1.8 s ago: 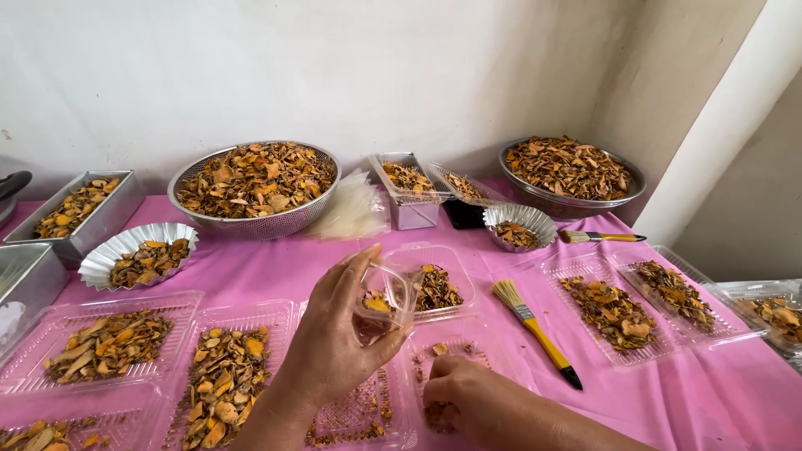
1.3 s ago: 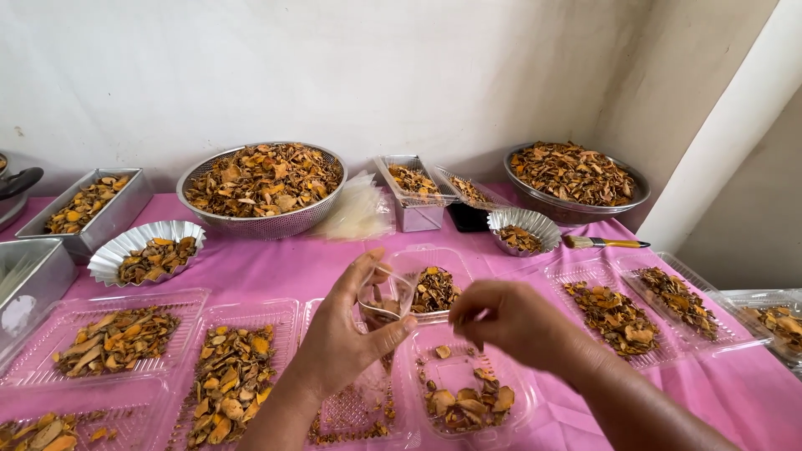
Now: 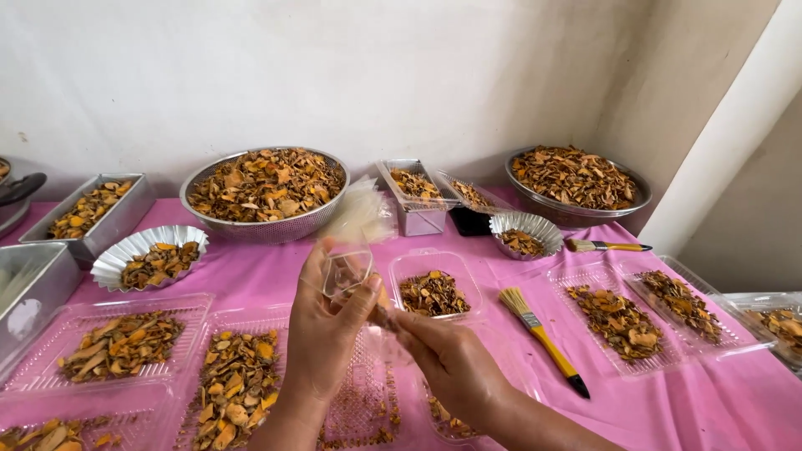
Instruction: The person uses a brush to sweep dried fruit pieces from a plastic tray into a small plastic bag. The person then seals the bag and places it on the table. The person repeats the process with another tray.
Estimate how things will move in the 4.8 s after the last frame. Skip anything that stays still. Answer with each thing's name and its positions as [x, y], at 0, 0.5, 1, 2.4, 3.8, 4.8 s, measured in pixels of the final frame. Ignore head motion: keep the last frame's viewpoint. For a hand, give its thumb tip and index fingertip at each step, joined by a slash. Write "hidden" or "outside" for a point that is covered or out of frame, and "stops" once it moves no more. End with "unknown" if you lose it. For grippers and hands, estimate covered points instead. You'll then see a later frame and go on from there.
small clear zip bag: [357, 288] [363, 291] [408, 271] [416, 287] [377, 299] [400, 308]
bunch of dried orange-brown slices: [449, 417] [449, 417] [449, 417] [449, 417] [458, 413] [470, 411]
left hand: [370, 283]/[333, 239] [381, 286]/[318, 240] [378, 308]/[388, 277] [375, 294]/[386, 269] [414, 327]/[349, 239] [426, 345]/[387, 263]
right hand: [397, 340]/[386, 309] [403, 328]/[391, 299] [438, 285]/[410, 281] [448, 293]/[427, 260] [484, 416]/[452, 409] [419, 270]/[396, 245]

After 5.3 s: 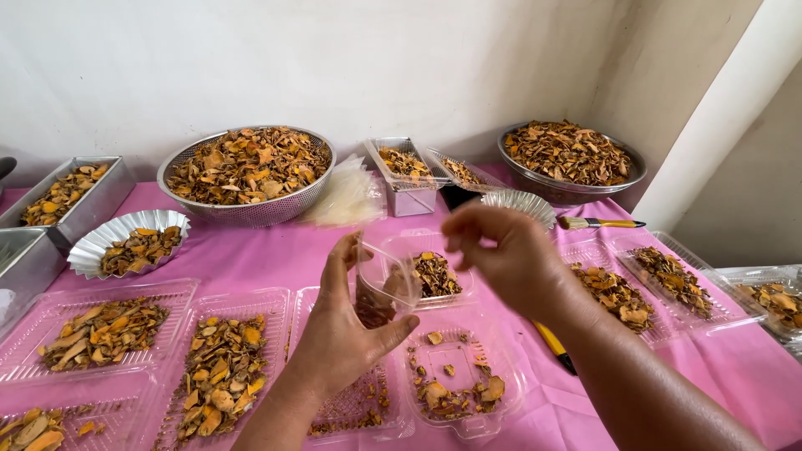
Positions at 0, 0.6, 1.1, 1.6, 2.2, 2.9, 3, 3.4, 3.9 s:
bunch of dried orange-brown slices: [459, 396] [446, 397] [438, 395] [463, 252] [369, 301] stops
right hand: [450, 252]/[438, 250] [440, 375]/[417, 370] [434, 400]/[433, 397] [446, 278]/[446, 262] [438, 266]/[429, 260] [466, 380]/[469, 384] [461, 347]/[457, 348] [386, 247]/[384, 232] [478, 378]/[464, 374]

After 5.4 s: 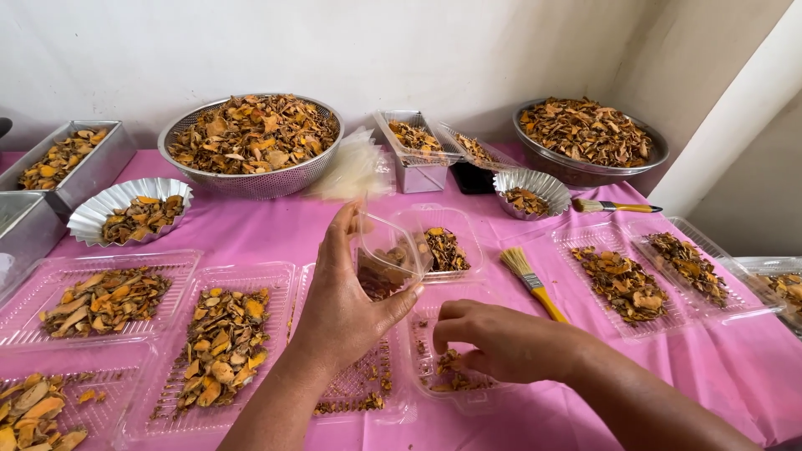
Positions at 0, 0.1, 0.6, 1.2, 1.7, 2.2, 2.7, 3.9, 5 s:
small clear zip bag: [386, 259] [387, 260] [388, 261] [393, 264] [401, 270] [404, 269] [395, 265] [387, 260] [384, 262]
bunch of dried orange-brown slices: [378, 277] [380, 278] [382, 277] [387, 281] [397, 283] [397, 287] [388, 282] [382, 276] [380, 277]
left hand: [418, 292]/[360, 206] [418, 293]/[360, 207] [419, 292]/[360, 206] [425, 300]/[369, 210] [435, 304]/[375, 217] [436, 303]/[377, 216] [424, 300]/[370, 213] [417, 293]/[360, 208] [414, 291]/[359, 208]
right hand: [469, 364]/[440, 361] [479, 375]/[426, 365] [454, 385]/[427, 396] [463, 310]/[453, 310] [425, 231]/[396, 226] [433, 231]/[414, 205] [462, 379]/[457, 390] [440, 274]/[436, 274] [437, 346]/[434, 347]

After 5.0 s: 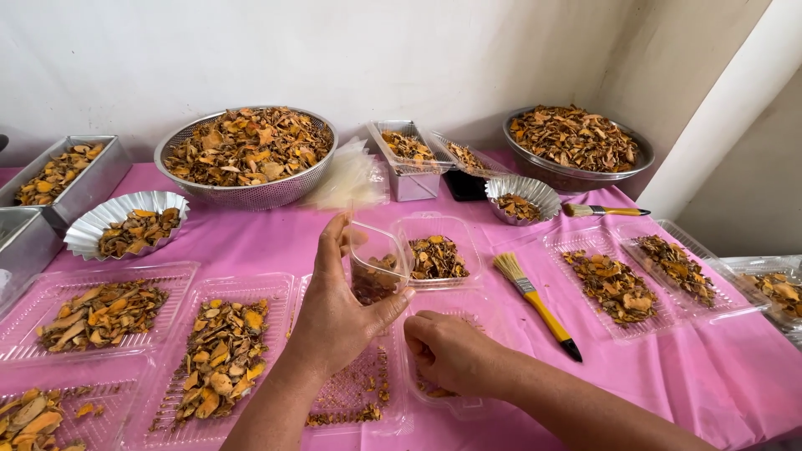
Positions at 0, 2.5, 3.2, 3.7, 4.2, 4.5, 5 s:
left hand: [407, 295]/[352, 215] [405, 298]/[347, 211] [407, 293]/[351, 214] [409, 298]/[351, 216] [416, 307]/[360, 220] [419, 308]/[363, 224] [423, 310]/[367, 223]

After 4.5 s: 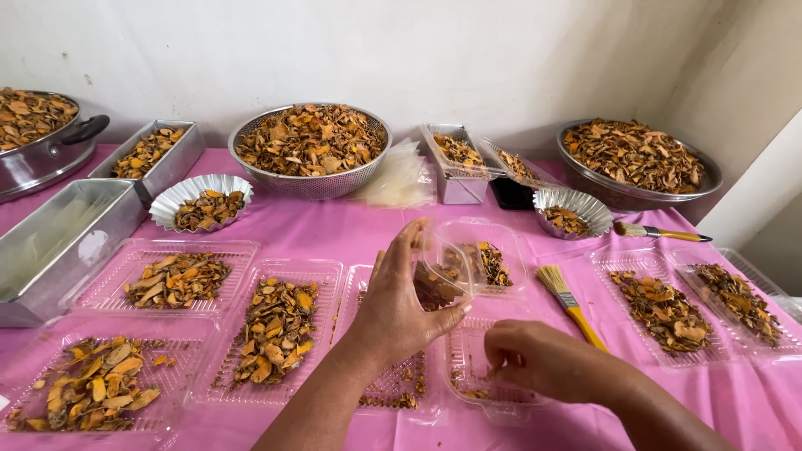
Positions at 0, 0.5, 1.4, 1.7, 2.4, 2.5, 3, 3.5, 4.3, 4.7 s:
small clear zip bag: [440, 274] [441, 273] [442, 272] [441, 275] [442, 272] [437, 268] [441, 286] [462, 245] [456, 270] [454, 286]
bunch of dried orange-brown slices: [435, 288] [435, 289] [435, 287] [436, 287] [437, 287] [432, 282] [439, 306] [460, 256] [455, 280] [449, 298]
left hand: [466, 309]/[420, 223] [471, 311]/[423, 222] [466, 309]/[419, 222] [466, 308]/[419, 221] [473, 305]/[423, 219] [470, 300]/[416, 217] [424, 262]/[433, 218] [429, 263]/[414, 209] [424, 258]/[437, 240] [439, 270]/[446, 254]
right hand: [496, 378]/[506, 373] [481, 229]/[479, 212] [474, 387]/[466, 384] [470, 382]/[460, 386] [468, 233]/[456, 221] [470, 234]/[467, 196] [466, 219]/[448, 190] [521, 189]/[522, 192] [491, 233]/[466, 235] [496, 269]/[481, 235]

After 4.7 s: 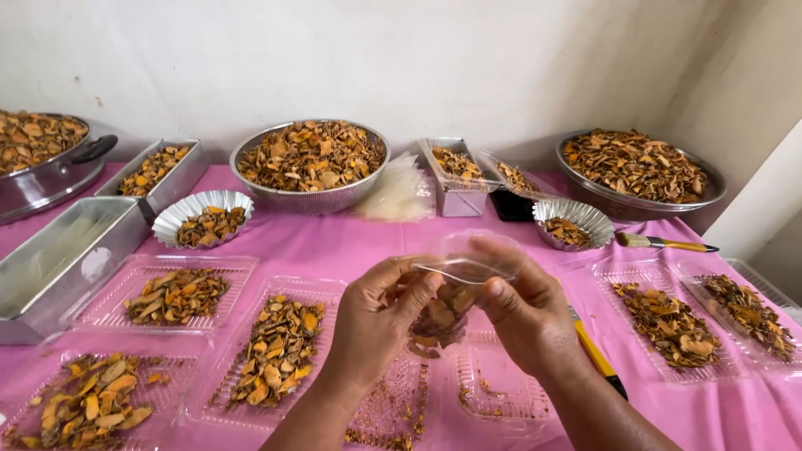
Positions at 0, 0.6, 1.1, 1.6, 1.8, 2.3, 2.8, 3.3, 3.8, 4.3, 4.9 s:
small clear zip bag: [446, 301] [453, 318] [461, 328] [454, 345] [463, 354] [459, 320] [460, 321] [431, 317] [455, 284] [467, 250] [481, 250]
bunch of dried orange-brown slices: [441, 313] [448, 327] [460, 336] [451, 358] [463, 369] [457, 334] [457, 334] [428, 326] [453, 289] [462, 257] [471, 260]
left hand: [430, 284]/[439, 269] [444, 288]/[445, 279] [454, 292]/[454, 285] [448, 301]/[450, 295] [449, 305]/[449, 300] [438, 295]/[448, 282] [430, 285]/[445, 272] [405, 272]/[415, 261] [395, 263]/[399, 236] [436, 297]/[411, 246] [431, 289]/[438, 295]
right hand: [489, 283]/[473, 249] [475, 303]/[459, 280] [482, 299]/[476, 296] [483, 299]/[478, 299] [480, 297]/[474, 301] [507, 291]/[496, 277] [507, 289]/[504, 275] [482, 298]/[457, 295] [496, 274]/[484, 263] [516, 258]/[512, 240] [567, 237]/[529, 211]

